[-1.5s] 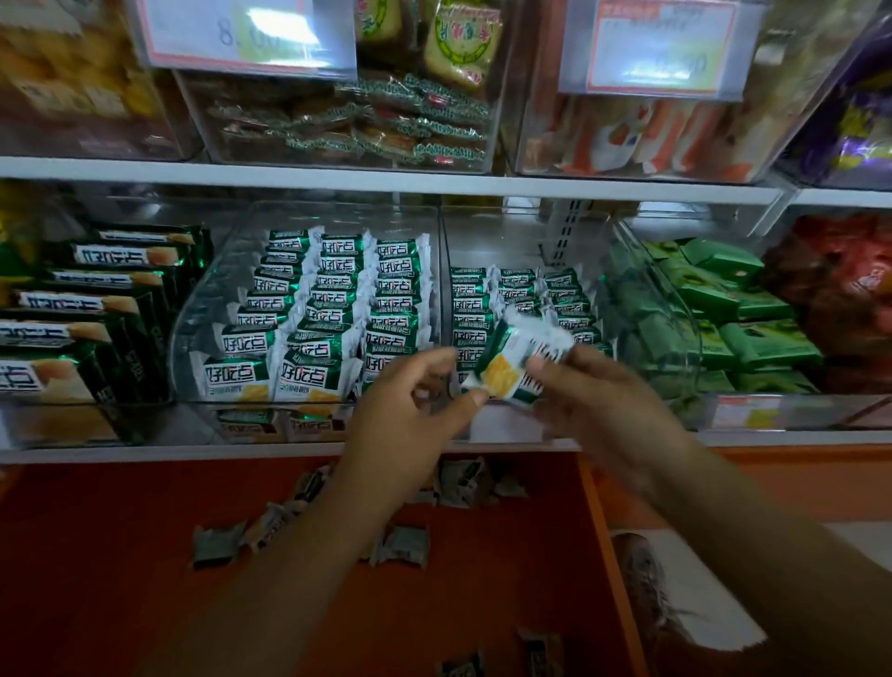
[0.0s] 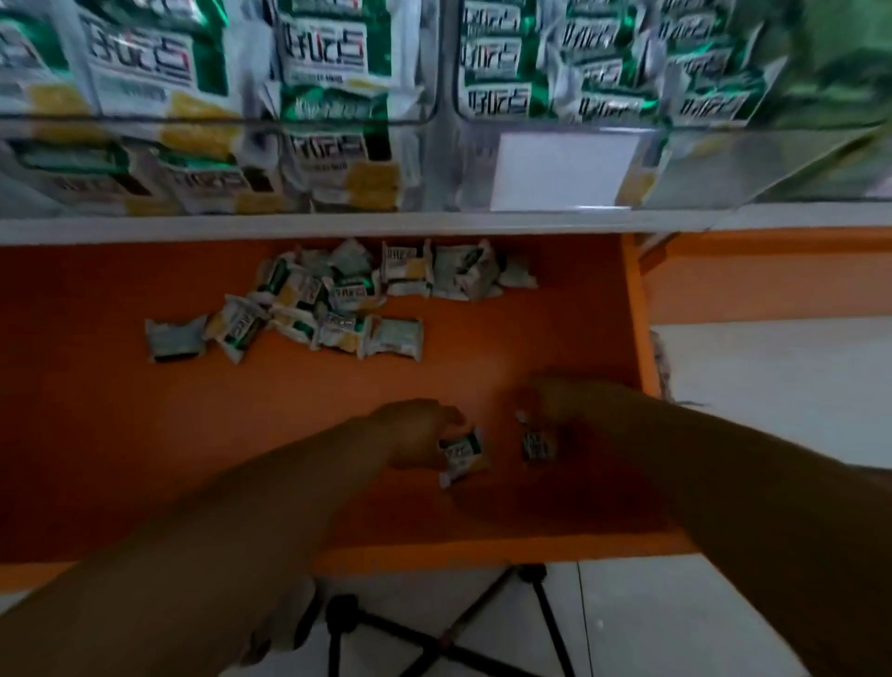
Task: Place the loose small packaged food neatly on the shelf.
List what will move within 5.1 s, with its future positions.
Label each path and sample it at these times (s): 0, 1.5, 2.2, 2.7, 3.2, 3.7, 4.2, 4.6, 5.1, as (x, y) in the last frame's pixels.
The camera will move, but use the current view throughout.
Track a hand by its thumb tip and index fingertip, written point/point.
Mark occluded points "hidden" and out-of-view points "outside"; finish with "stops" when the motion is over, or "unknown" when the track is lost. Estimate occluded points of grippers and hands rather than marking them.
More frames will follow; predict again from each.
small green-white biscuit packet: (537, 438) (405, 399) (630, 348) outside (705, 118) outside outside hidden hidden
small green-white biscuit packet: (396, 338) (391, 351) (393, 283) (410, 64) (435, 15) (547, 17) outside outside outside
small green-white biscuit packet: (461, 455) (333, 363) hidden hidden hidden hidden hidden hidden hidden
left hand: (449, 461)/(463, 410) (345, 377)/(324, 346) (392, 225)/(255, 145) (402, 13)/outside outside outside outside outside outside
right hand: (518, 416)/(508, 396) (399, 378)/(419, 351) (586, 226)/(606, 140) (739, 0)/outside (705, 146)/(674, 107) (512, 50)/outside (426, 189)/outside outside/(572, 42) outside

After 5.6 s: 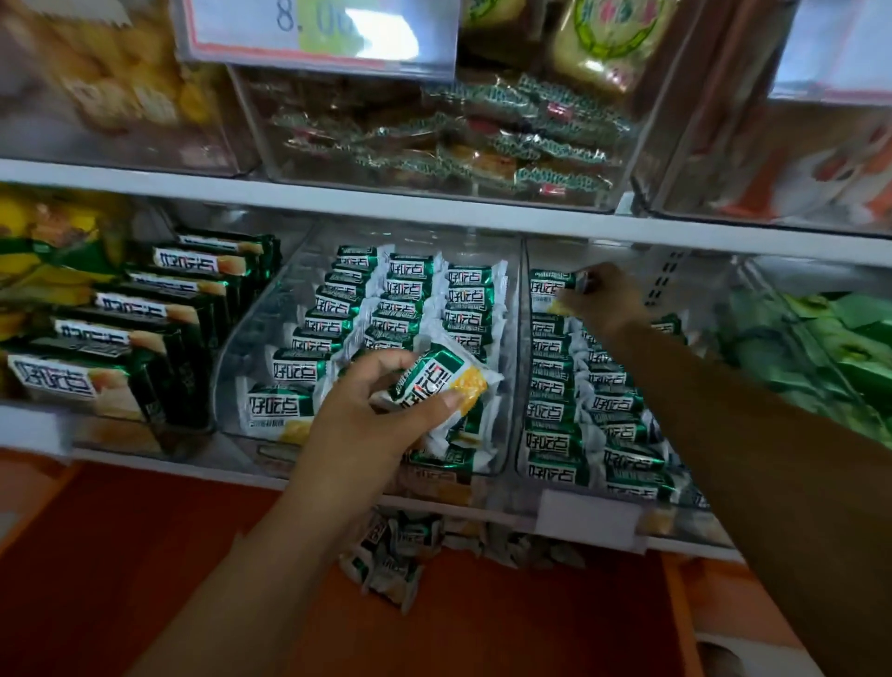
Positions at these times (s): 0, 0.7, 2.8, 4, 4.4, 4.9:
small green-white biscuit packet: (443, 380) (476, 393) hidden hidden (553, 305) (553, 305)
small green-white biscuit packet: hidden hidden hidden (426, 596) (571, 640) (590, 513)
small green-white biscuit packet: hidden hidden hidden (398, 633) (499, 663) (497, 537)
small green-white biscuit packet: hidden hidden hidden (360, 609) (409, 587) (437, 475)
left hand: (456, 385)/(424, 352) (489, 416)/(462, 364) (331, 551)/(327, 505) (386, 631)/(377, 588) (463, 624)/(436, 542) (514, 507)/(480, 448)
right hand: (556, 289)/(575, 285) (523, 380)/(506, 368) (378, 587)/(404, 506) (381, 656)/(423, 585) (501, 651)/(539, 540) (520, 532)/(563, 424)

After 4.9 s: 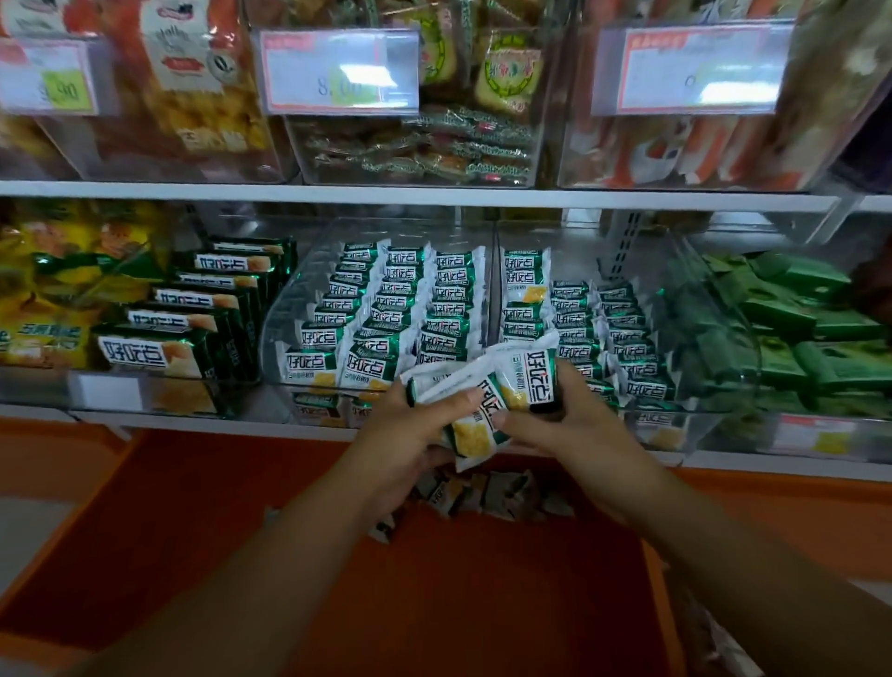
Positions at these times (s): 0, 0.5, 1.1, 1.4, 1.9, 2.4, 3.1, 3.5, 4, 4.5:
small green-white biscuit packet: (527, 377) (534, 297) (523, 293) stops
small green-white biscuit packet: (474, 416) (453, 367) (449, 359) (463, 370) (527, 314) stops
small green-white biscuit packet: (432, 387) (412, 327) (405, 321) (420, 328) (416, 337) (447, 346) (539, 326) (526, 334) stops
left hand: (486, 398)/(463, 371) (453, 332)/(425, 302) (451, 306)/(395, 295) (462, 332)/(433, 311) (424, 324)/(391, 299) (440, 347)/(413, 332) (499, 373)/(487, 328) (490, 372)/(488, 330) unknown
right hand: (489, 409)/(524, 351) (537, 312)/(540, 280) (538, 281)/(545, 267) (465, 363)/(473, 345) (527, 307)/(527, 295) (527, 290)/(536, 277) (550, 326)/(549, 309) (529, 329)/(531, 309) (420, 540)/(408, 516) (380, 492)/(396, 457)

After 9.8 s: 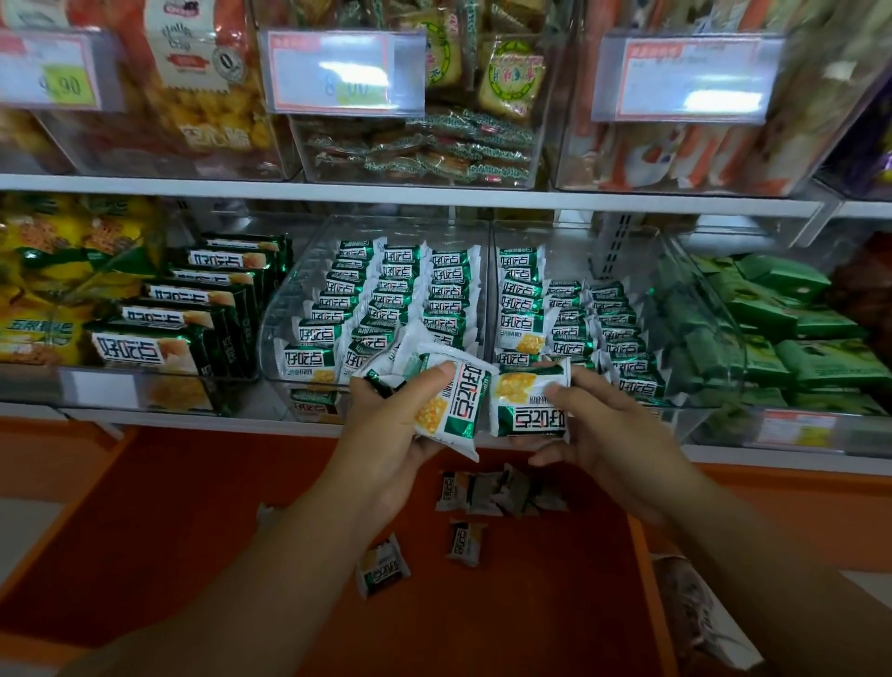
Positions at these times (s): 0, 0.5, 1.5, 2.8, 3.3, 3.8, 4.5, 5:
small green-white biscuit packet: (531, 401) (585, 322) (554, 260) stops
small green-white biscuit packet: (450, 398) (458, 332) (460, 323) (565, 284) (559, 274) stops
small green-white biscuit packet: (418, 349) (431, 285) (436, 278) (446, 303) (478, 321) (516, 363) (524, 361) (594, 294)
small green-white biscuit packet: (381, 371) (396, 300) (403, 298) (403, 294) (423, 313) (445, 321) (460, 326) (457, 324)
left hand: (449, 369)/(414, 355) (464, 305)/(426, 289) (468, 295)/(431, 280) (444, 292)/(410, 280) (473, 315)/(445, 305) (482, 326)/(450, 305) (519, 335)/(456, 324) (464, 324)/(450, 305)
right hand: (540, 393)/(527, 372) (576, 324)/(588, 314) (548, 270)/(554, 257) (559, 289)/(572, 271) (502, 333)/(510, 272) (529, 360)/(502, 339) (516, 365)/(516, 344) (588, 305)/(603, 285)

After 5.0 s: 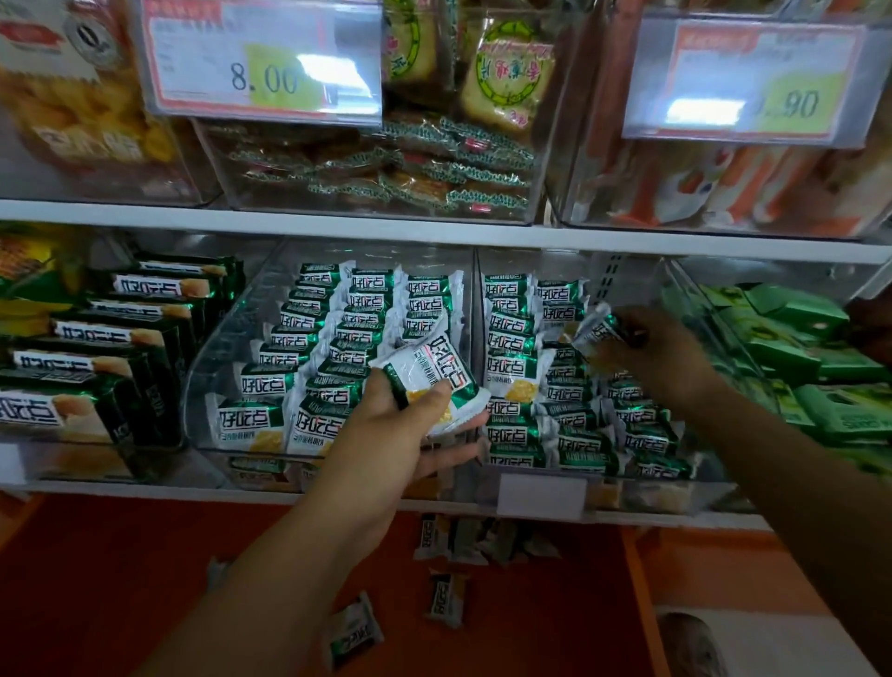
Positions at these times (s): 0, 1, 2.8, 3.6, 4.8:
small green-white biscuit packet: (595, 332) (567, 340) stops
small green-white biscuit packet: (435, 381) (507, 408) hidden hidden (571, 371)
small green-white biscuit packet: (353, 630) (353, 630) (354, 631) (319, 599) (438, 442)
small green-white biscuit packet: (446, 597) (446, 597) (446, 611) (421, 621) (474, 462)
small green-white biscuit packet: (433, 536) (433, 536) (433, 536) (422, 583) (586, 488)
left hand: (443, 384)/(427, 355) (494, 415)/(484, 378) (352, 658)/(358, 605) (339, 604)/(336, 584) (475, 446)/(400, 399)
right hand: (589, 346)/(605, 321) (533, 417)/(534, 388) (423, 618)/(443, 580) (403, 626)/(423, 562) (573, 484)/(573, 426)

